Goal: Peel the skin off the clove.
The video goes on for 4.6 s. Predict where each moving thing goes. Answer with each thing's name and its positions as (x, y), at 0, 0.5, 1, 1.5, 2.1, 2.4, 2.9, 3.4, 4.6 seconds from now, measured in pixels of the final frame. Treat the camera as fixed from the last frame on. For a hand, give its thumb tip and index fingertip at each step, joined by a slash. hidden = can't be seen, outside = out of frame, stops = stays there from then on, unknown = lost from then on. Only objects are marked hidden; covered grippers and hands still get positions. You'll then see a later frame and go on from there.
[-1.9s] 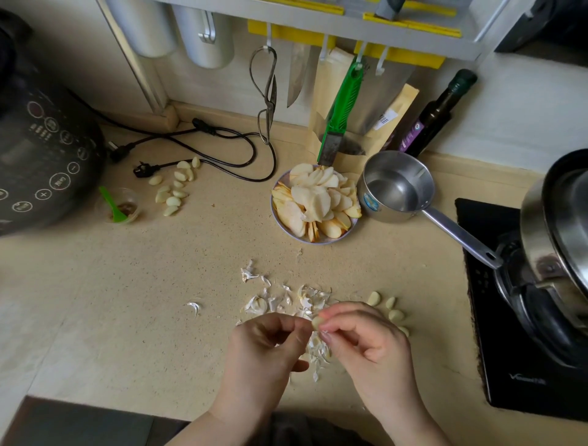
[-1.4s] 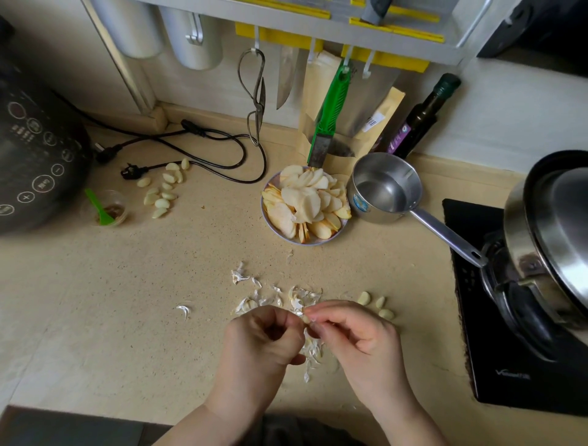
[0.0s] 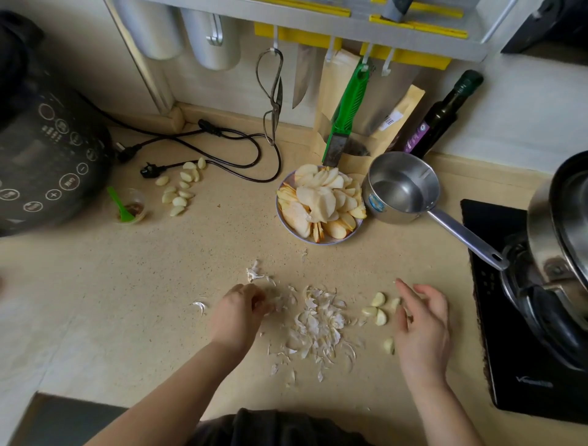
pale garlic clove: (386, 306) (409, 309) (409, 309) (409, 309) (409, 309) (409, 309) (409, 309) (409, 309) hidden
small garlic clove: (261, 302) (306, 300) (310, 303) (321, 302) (337, 300) (325, 295) (301, 286) (325, 302) (326, 309)
left hand: (268, 302)/(264, 299) (307, 311)/(304, 304) (257, 307)/(271, 292) (321, 317)/(305, 332) (243, 317)/(246, 308) (277, 304)/(273, 292) (295, 298)/(307, 279) (319, 311)/(326, 292) (322, 314)/(329, 296)
right hand: (398, 315)/(397, 287) (302, 307)/(315, 325) (318, 304)/(303, 311) (318, 305)/(307, 335) (340, 308)/(314, 301) (293, 304)/(290, 297) (327, 284)/(319, 276) (332, 305)/(328, 311) (334, 310)/(333, 319)

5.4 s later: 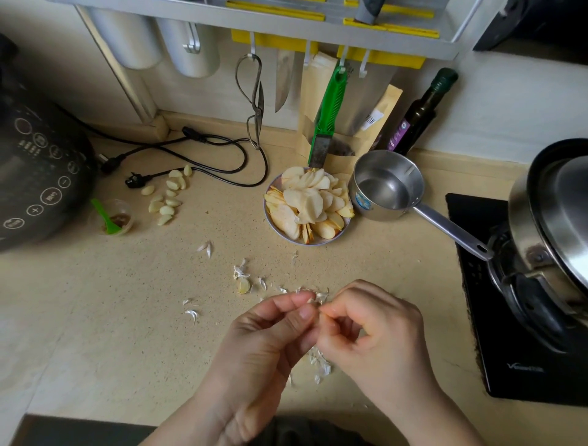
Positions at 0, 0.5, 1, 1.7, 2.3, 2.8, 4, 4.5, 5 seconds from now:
small garlic clove: (315, 306) (315, 300) (314, 303) (314, 297) (319, 310) (306, 302) (317, 308) (315, 315) (319, 320)
left hand: (315, 318)/(322, 301) (315, 312)/(316, 302) (313, 314)/(306, 301) (313, 305)/(308, 295) (320, 333)/(328, 308) (308, 312)/(316, 301) (316, 320)/(323, 306) (313, 322)/(319, 313) (318, 334)/(330, 318)
right hand: (332, 313)/(336, 322) (326, 308)/(317, 301) (322, 316)/(325, 321) (322, 306)/(323, 311) (329, 328)/(330, 334) (336, 303)/(322, 289) (335, 305)/(326, 291) (329, 309)/(324, 316) (354, 301)/(356, 300)

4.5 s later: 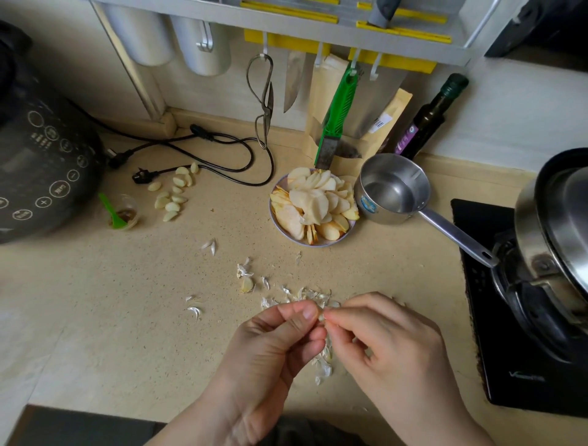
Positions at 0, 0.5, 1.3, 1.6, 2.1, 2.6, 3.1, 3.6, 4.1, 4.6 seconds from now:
left hand: (319, 323)/(324, 313) (324, 335)/(335, 320) (337, 334)/(331, 317) (336, 327)/(326, 308) (334, 320)/(329, 305) (322, 329)/(329, 308) (323, 319)/(329, 307) (331, 335)/(337, 310) (316, 315)/(325, 303) (320, 324)/(326, 313)
right hand: (335, 310)/(329, 317) (359, 303)/(361, 302) (336, 318)/(332, 319) (337, 323)/(336, 323) (344, 301)/(340, 307) (337, 310)/(327, 302) (344, 310)/(340, 318) (334, 321)/(330, 322) (335, 313)/(324, 301) (332, 314)/(330, 326)

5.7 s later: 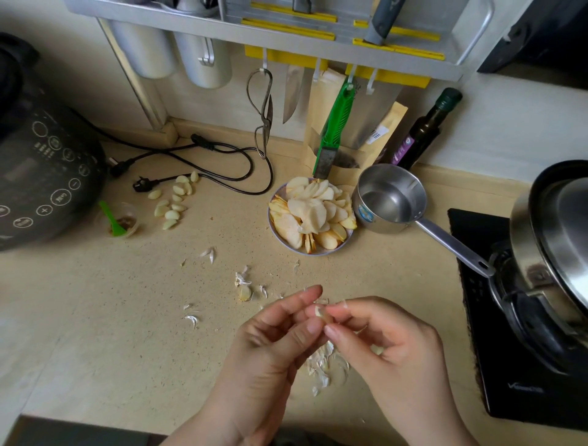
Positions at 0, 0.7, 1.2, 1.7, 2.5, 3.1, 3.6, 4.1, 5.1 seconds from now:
small garlic clove: (322, 314) (321, 324) (329, 329) (324, 320) (318, 307) (321, 313) (296, 326) (341, 322) hidden
flat garlic clove: (243, 292) (243, 292) (243, 292) (243, 292) (243, 292) (243, 292) (243, 292) (263, 305) (303, 330)
left hand: (334, 333)/(328, 299) (318, 320)/(323, 322) (338, 350)/(328, 319) (324, 315)/(328, 309) (319, 326)/(316, 304) (329, 328)/(331, 305) (293, 323)/(296, 324) (264, 296)/(273, 294) (299, 326)/(309, 323)
right hand: (327, 329)/(325, 306) (331, 327)/(330, 329) (329, 311)/(338, 323) (326, 317)/(323, 314) (321, 317)/(321, 314) (322, 310)/(327, 312) (299, 331)/(297, 321) (342, 331)/(341, 324) (319, 340)/(314, 336)

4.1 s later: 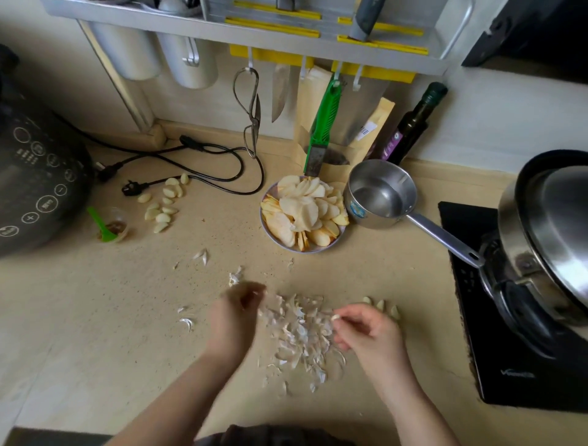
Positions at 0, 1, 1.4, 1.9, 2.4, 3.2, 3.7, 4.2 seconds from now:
small garlic clove: (336, 318) hidden hidden (380, 333) hidden hidden hidden hidden
flat garlic clove: (257, 304) (297, 328) (305, 318) (299, 322) (294, 326) (288, 327) (304, 332) (291, 306)
left hand: (258, 296)/(267, 293) (293, 324)/(303, 321) (302, 327)/(304, 298) (302, 307)/(295, 359) (299, 313)/(321, 325) (292, 313)/(308, 331) (308, 324)/(323, 338) (288, 307)/(298, 296)
right hand: (338, 326)/(335, 320) (313, 337)/(308, 333) (303, 329)/(318, 339) (314, 317)/(317, 343) (321, 314)/(311, 306) (308, 328)/(310, 340) (325, 304)/(326, 307) (298, 321)/(295, 315)

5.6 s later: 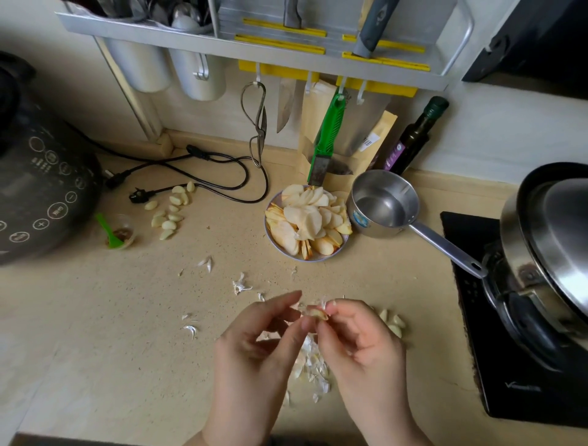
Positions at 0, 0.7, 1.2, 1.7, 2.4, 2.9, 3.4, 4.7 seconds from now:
flat garlic clove: (316, 314) (334, 328) (327, 338) (340, 320) (334, 311) (327, 321) (320, 327) (325, 319)
left hand: (324, 320)/(308, 296) (330, 341)/(335, 339) (314, 339)/(318, 344) (267, 286)/(276, 321) (327, 321)/(335, 317) (316, 321)/(314, 333) (313, 324)/(318, 301) (323, 333)/(328, 320)
right hand: (314, 326)/(318, 313) (329, 313)/(328, 305) (320, 321)/(314, 312) (320, 345)/(326, 316) (342, 339)/(330, 305) (328, 356)/(321, 320) (315, 344)/(318, 311) (325, 333)/(321, 306)

